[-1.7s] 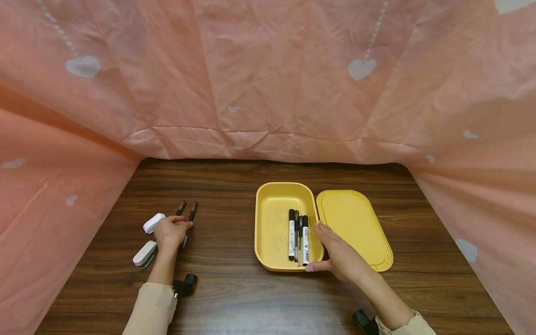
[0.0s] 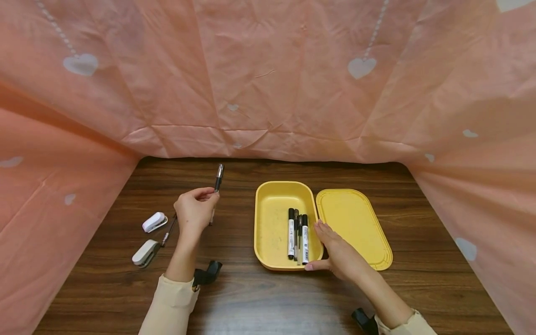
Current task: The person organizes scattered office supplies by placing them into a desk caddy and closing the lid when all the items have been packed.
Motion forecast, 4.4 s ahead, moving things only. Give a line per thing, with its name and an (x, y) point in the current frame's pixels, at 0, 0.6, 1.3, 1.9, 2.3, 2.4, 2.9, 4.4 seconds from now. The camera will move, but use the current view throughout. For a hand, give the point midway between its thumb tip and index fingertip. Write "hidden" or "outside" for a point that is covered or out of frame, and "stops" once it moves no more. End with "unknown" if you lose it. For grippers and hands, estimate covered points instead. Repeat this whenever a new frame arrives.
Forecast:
black gel pen with clear barrel: (216, 194) (246, 194) (277, 215) (282, 225) (285, 234) stops
left hand: (220, 191) (251, 191) (283, 212) (287, 223) (290, 232) (290, 233) stops

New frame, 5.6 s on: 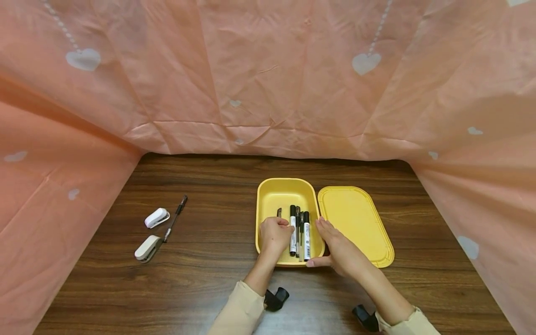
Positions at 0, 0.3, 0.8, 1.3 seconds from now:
left hand: (298, 226) (298, 218) (287, 196) unknown

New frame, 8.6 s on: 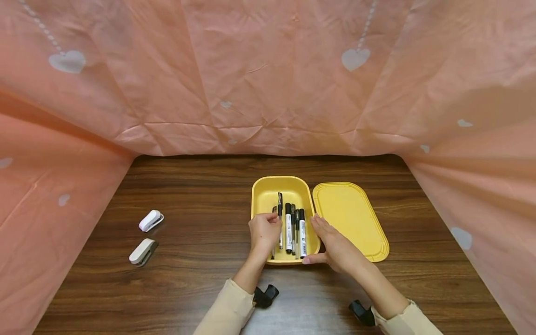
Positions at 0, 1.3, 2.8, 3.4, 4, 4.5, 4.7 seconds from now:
black gel pen with clear barrel: (280, 221) (282, 230) stops
left hand: (285, 218) (281, 231) (288, 227) (288, 224) (289, 205) (276, 183) unknown

